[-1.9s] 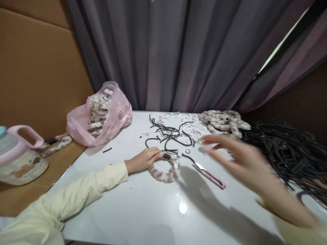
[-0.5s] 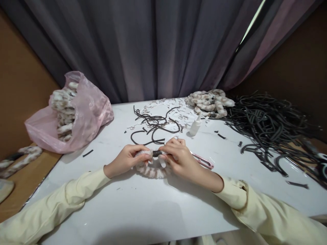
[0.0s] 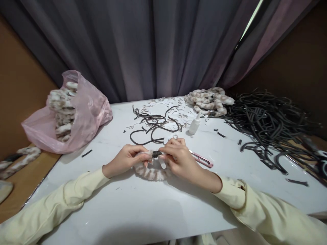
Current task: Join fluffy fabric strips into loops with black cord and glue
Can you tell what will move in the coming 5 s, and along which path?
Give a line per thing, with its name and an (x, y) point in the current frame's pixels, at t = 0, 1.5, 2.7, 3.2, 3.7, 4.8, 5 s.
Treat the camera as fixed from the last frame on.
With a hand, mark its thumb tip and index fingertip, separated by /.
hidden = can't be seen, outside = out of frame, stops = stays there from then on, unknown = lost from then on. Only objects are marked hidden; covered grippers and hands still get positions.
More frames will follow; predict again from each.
fluffy white and brown fabric loop: (152, 167) (157, 161) (147, 150) (141, 148) (139, 150) (143, 148) (142, 149)
black cord piece: (141, 131) (141, 131) (136, 129) (132, 118) (189, 145) (181, 160) (181, 160)
small white glue bottle: (194, 127) (194, 127) (194, 127) (194, 127) (194, 127) (160, 108) (159, 108)
left hand: (151, 155)/(151, 160) (145, 162)/(157, 152) (155, 162)/(152, 166) (148, 148)/(146, 160) (148, 147)/(150, 156) (153, 151)/(151, 159) (153, 151)/(151, 159)
right hand: (161, 154)/(159, 158) (156, 161)/(165, 169) (143, 130)/(137, 129) (131, 112)/(131, 108) (190, 150)/(187, 149) (158, 111)/(160, 110) (161, 111)/(163, 110)

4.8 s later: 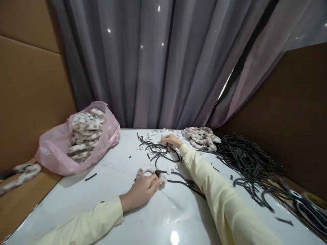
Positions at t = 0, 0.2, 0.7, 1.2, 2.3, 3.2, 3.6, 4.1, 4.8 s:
fluffy white and brown fabric loop: (151, 176) (150, 176) (152, 178) (155, 164) (162, 168) (169, 171) (170, 171) (155, 166) (159, 154)
black cord piece: (188, 186) (188, 186) (201, 195) (193, 154) (188, 171) (189, 171) (185, 168) (169, 164) (172, 157)
left hand: (160, 179)/(157, 188) (160, 179)/(157, 188) (162, 175)/(158, 184) (165, 158)/(157, 164) (172, 165)/(169, 174) (164, 175)/(165, 185) (166, 176)/(171, 177) (158, 153)/(154, 154) (160, 152)/(157, 152)
right hand: (161, 141)/(162, 140) (163, 141)/(165, 140) (175, 182)/(171, 182) (177, 154)/(177, 157) (173, 159)/(168, 162) (167, 158)/(161, 162) (167, 157)/(159, 156) (168, 161)/(160, 157) (161, 159)/(164, 157)

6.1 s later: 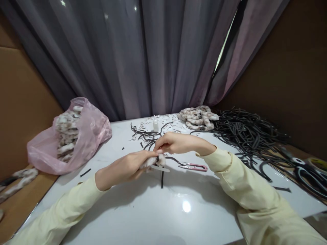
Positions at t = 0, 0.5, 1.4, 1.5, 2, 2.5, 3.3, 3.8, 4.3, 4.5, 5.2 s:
fluffy white and brown fabric loop: (154, 163) (143, 153) (144, 141) (145, 140) (150, 160) (155, 161) (146, 156) (147, 161) (142, 150) (143, 147) (145, 148)
black cord piece: (162, 174) (149, 152) (147, 156) (147, 156) (153, 149) (156, 155) (148, 152) (148, 158) (144, 144) (144, 143) (146, 146)
left hand: (147, 165)/(158, 157) (142, 138)/(142, 141) (143, 150)/(145, 150) (143, 150)/(146, 149) (149, 153)/(153, 149) (150, 159)/(156, 153) (148, 143)/(146, 148) (146, 149)/(147, 153) (142, 138)/(142, 142) (144, 139)/(143, 142) (145, 144)/(144, 147)
right hand: (158, 152)/(155, 158) (156, 146)/(146, 147) (152, 147)/(157, 154) (155, 149)/(159, 155) (162, 145)/(161, 151) (163, 152)/(153, 161) (153, 144)/(150, 147) (152, 150)/(151, 152) (147, 146)/(148, 152) (145, 147)/(143, 152) (150, 147)/(149, 154)

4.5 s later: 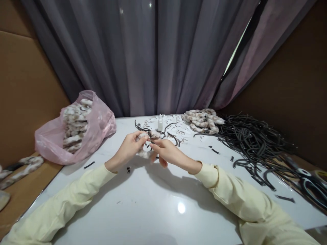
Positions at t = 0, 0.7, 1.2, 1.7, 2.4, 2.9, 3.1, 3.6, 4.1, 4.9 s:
fluffy white and brown fabric loop: (149, 144) (150, 146) (155, 144) (150, 147) (158, 163) (161, 159) (160, 166) (160, 166) (150, 150) (151, 143)
black cord piece: (150, 141) (151, 144) (152, 150) (152, 146) (159, 155) (162, 156) (162, 157) (165, 157) (151, 141) (155, 140)
left hand: (150, 136)/(149, 139) (151, 141)/(149, 145) (150, 148)/(152, 149) (149, 144)/(145, 148) (155, 162)/(152, 167) (156, 159)/(156, 163) (157, 161)/(159, 163) (157, 160)/(163, 153) (150, 138)/(150, 141) (150, 144)/(150, 139)
right hand: (150, 145)/(148, 150) (155, 145)/(154, 152) (154, 147)/(155, 152) (154, 150)/(160, 155) (167, 147)/(166, 153) (162, 148)/(161, 156) (162, 147)/(162, 155) (165, 157)/(160, 164) (165, 138)/(154, 137) (152, 145)/(155, 150)

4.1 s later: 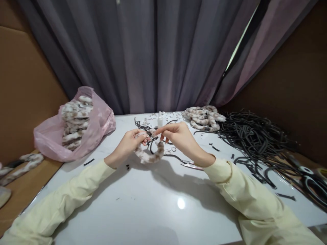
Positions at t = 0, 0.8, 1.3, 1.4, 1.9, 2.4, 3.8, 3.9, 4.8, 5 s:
fluffy white and brown fabric loop: (149, 148) (151, 140) (149, 145) (149, 143) (149, 161) (149, 159) (149, 138) stops
black cord piece: (151, 138) (154, 138) (152, 151) (152, 150) (156, 147) (155, 149) (150, 125) (149, 125) (149, 135) (150, 136)
left hand: (150, 135)/(149, 138) (149, 141)/(149, 136) (148, 143)/(153, 137) (149, 143)/(154, 138) (150, 149)/(155, 149) (150, 148)/(153, 147) (148, 132)/(144, 134) (147, 132)/(144, 134) (150, 133)/(145, 137) (151, 134)/(145, 138)
right hand: (165, 135)/(153, 134) (151, 142)/(155, 147) (150, 146)/(154, 151) (150, 146)/(155, 151) (167, 154)/(160, 157) (161, 147)/(158, 151) (148, 142)/(144, 133) (148, 140)/(145, 133) (147, 142)/(145, 136) (147, 140)/(148, 140)

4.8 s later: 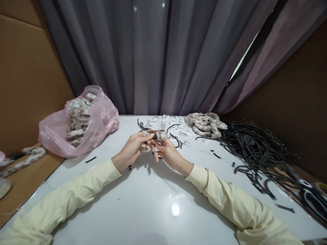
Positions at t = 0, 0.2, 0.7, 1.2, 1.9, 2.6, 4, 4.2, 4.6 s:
fluffy white and brown fabric loop: (153, 140) (154, 140) (155, 140) (154, 143) (154, 154) (155, 147) (165, 160) (169, 160) (169, 157)
black cord piece: (155, 137) (156, 138) (156, 140) (155, 139) (157, 146) (161, 143) (164, 151) (166, 154) (168, 152)
left hand: (156, 135)/(150, 139) (158, 136)/(150, 140) (156, 139)/(152, 136) (144, 142)/(153, 143) (155, 144)/(155, 146) (149, 147)/(157, 143) (156, 154)/(153, 158) (158, 156)/(156, 161) (162, 156)/(160, 153)
right hand: (153, 144)/(151, 138) (153, 142)/(153, 142) (153, 143)/(157, 147) (151, 145)/(149, 150) (159, 142)/(157, 146) (161, 148)/(166, 146) (161, 147)/(163, 146) stops

